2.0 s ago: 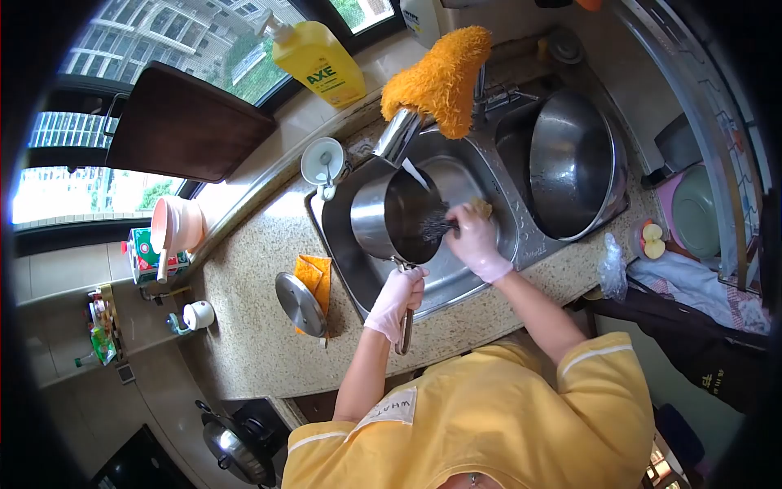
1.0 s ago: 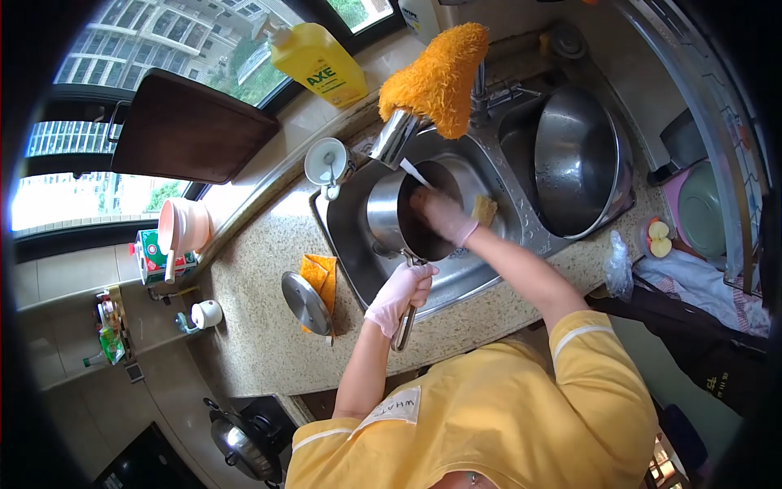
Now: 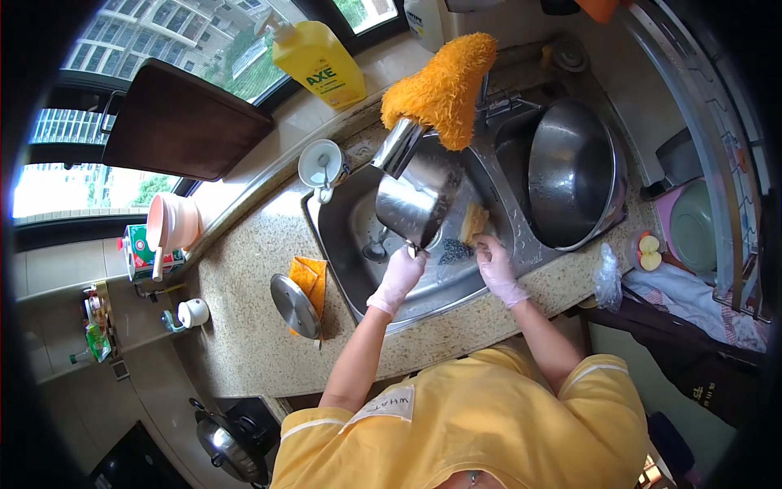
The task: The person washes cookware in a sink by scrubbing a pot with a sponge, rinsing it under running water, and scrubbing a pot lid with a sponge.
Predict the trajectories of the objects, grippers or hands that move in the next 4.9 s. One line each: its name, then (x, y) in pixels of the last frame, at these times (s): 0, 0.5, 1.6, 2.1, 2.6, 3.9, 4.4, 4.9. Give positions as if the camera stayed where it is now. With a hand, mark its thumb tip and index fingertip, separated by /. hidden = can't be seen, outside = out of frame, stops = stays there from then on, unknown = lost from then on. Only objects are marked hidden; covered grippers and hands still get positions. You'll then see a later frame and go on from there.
steel saucepan with long handle: (418, 199) (417, 225) (442, 215) (439, 199) (435, 197) (424, 215) (420, 226) (413, 235)
left hand: (425, 252)/(425, 256) (420, 288)/(426, 291) (425, 267)/(421, 256) (423, 242)/(419, 233) (420, 241)/(419, 233) (394, 261)/(391, 261) (393, 271)/(387, 271) (395, 302)/(394, 292)
right hand: (482, 248)/(480, 236) (492, 231)/(462, 228) (474, 203)/(461, 197) (479, 178)/(459, 173) (541, 117)/(550, 107) (495, 180)/(489, 170) (477, 227)/(462, 224) (461, 217)/(438, 218)

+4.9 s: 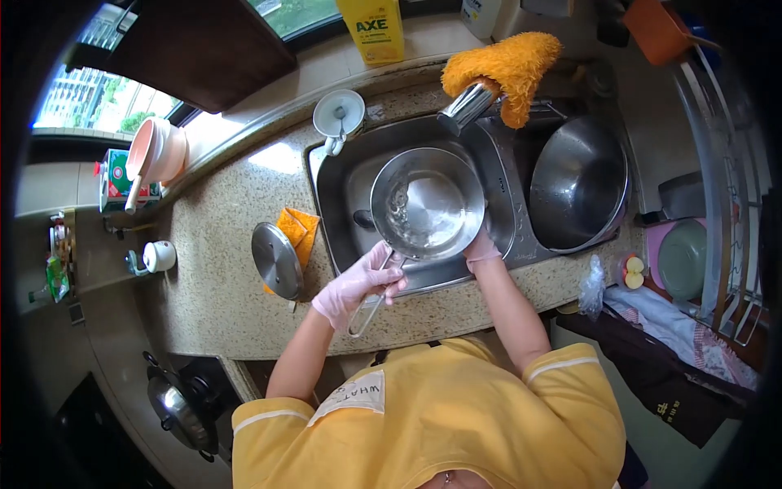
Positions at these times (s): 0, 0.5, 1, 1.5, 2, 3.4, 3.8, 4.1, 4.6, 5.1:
steel saucepan with long handle: (428, 204) (412, 211) (397, 206) (275, 204) (252, 243) (269, 244) stops
round steel pot lid: (276, 260) (276, 260) (276, 260) (271, 273) (402, 224) (437, 181) (428, 179) (429, 179) (435, 190) (444, 183)
left hand: (402, 269)/(401, 259) (399, 281)/(396, 261) (366, 291)/(370, 271) (306, 311)/(281, 290) (260, 323)/(252, 300) (404, 211)/(407, 197) (397, 209)/(399, 195) (399, 208)/(401, 194) (403, 207)/(407, 197) (401, 198)/(429, 204)
right hand: (469, 199)/(446, 196) (449, 225)/(437, 219) (450, 229)/(452, 222) (302, 281)/(294, 265) (419, 246)/(418, 236) (554, 105)/(548, 101) (555, 102)/(549, 99) (552, 108)/(545, 109) (481, 190)/(471, 180) (487, 183)/(482, 165)

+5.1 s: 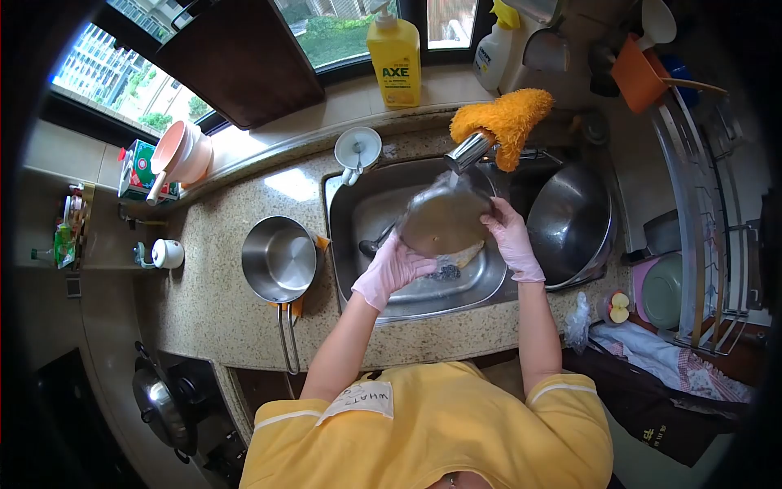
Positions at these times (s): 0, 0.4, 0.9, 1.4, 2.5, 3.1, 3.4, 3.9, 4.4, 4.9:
round steel pot lid: (445, 219) (445, 233) (437, 223) (402, 233) (364, 199) (330, 60) (351, 59) (374, 194) (382, 260) (403, 247)
yellow sponge: (468, 254) (468, 254) (468, 254) (468, 254) (468, 254) (468, 254) (468, 254) (468, 254) (468, 241) (390, 260)
left hand: (406, 228)/(431, 236) (409, 237)/(416, 228) (401, 230)/(408, 222) (372, 241)/(376, 232) (336, 220)/(342, 201) (310, 73)/(310, 64) (326, 79)/(326, 67) (353, 224)/(363, 209) (361, 289)/(372, 273) (392, 279)/(391, 253)
right hand: (483, 220)/(479, 204) (485, 222)/(477, 213) (489, 213)/(485, 197) (550, 169)/(554, 162) (402, 234)/(386, 198) (376, 7)/(375, 6) (376, 8)/(375, 3) (473, 253)/(466, 250) (466, 238)/(476, 236) (393, 264)/(396, 250)

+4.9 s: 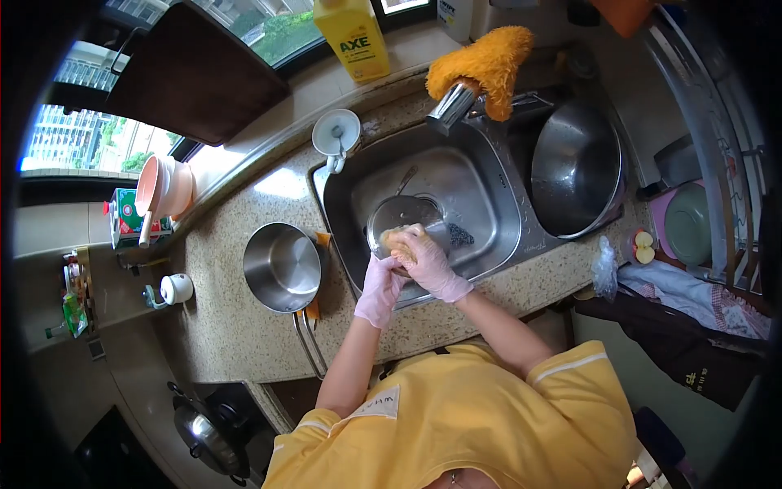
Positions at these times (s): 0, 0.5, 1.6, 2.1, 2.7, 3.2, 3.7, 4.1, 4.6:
round steel pot lid: (407, 225) (416, 232) (431, 216) (435, 229) (414, 212) (422, 207) (416, 219) (419, 220) (442, 243)
yellow sponge: (396, 242) (442, 200) (400, 230) (406, 203) (454, 196) (468, 180) (437, 253) (452, 194) (428, 213)
left hand: (402, 261)/(396, 234) (407, 258)/(397, 221) (427, 261)/(425, 236) (413, 240)/(413, 224) (395, 238)/(386, 229) (399, 239)/(392, 227) (403, 248)/(410, 237) (403, 262)/(405, 249) (429, 266)/(431, 242)
right hand: (400, 245)/(399, 230) (439, 212)/(437, 198) (404, 221)/(411, 210) (400, 207)/(406, 196) (450, 208)/(452, 194) (456, 187)/(457, 179) (443, 260)/(434, 242) (456, 202)/(458, 192) (441, 219)/(432, 215)

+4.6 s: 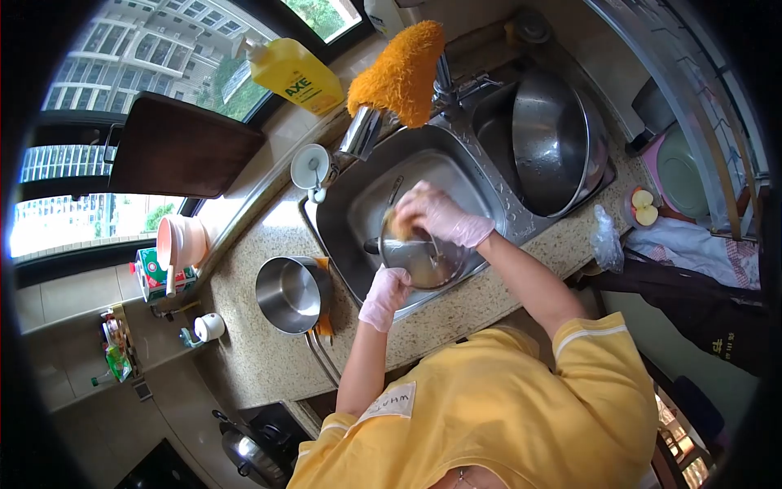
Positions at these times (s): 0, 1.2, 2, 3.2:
round steel pot lid: (422, 248) (395, 228) (390, 232) (385, 231)
yellow sponge: (400, 224) (425, 213) (393, 240) (415, 222)
left hand: (412, 273)/(411, 250) (370, 236)/(378, 231) (380, 250)/(384, 240) (367, 242)/(370, 236)
right hand: (411, 227)/(402, 225) (426, 224)/(421, 214) (407, 249)/(404, 238) (414, 228)/(413, 218)

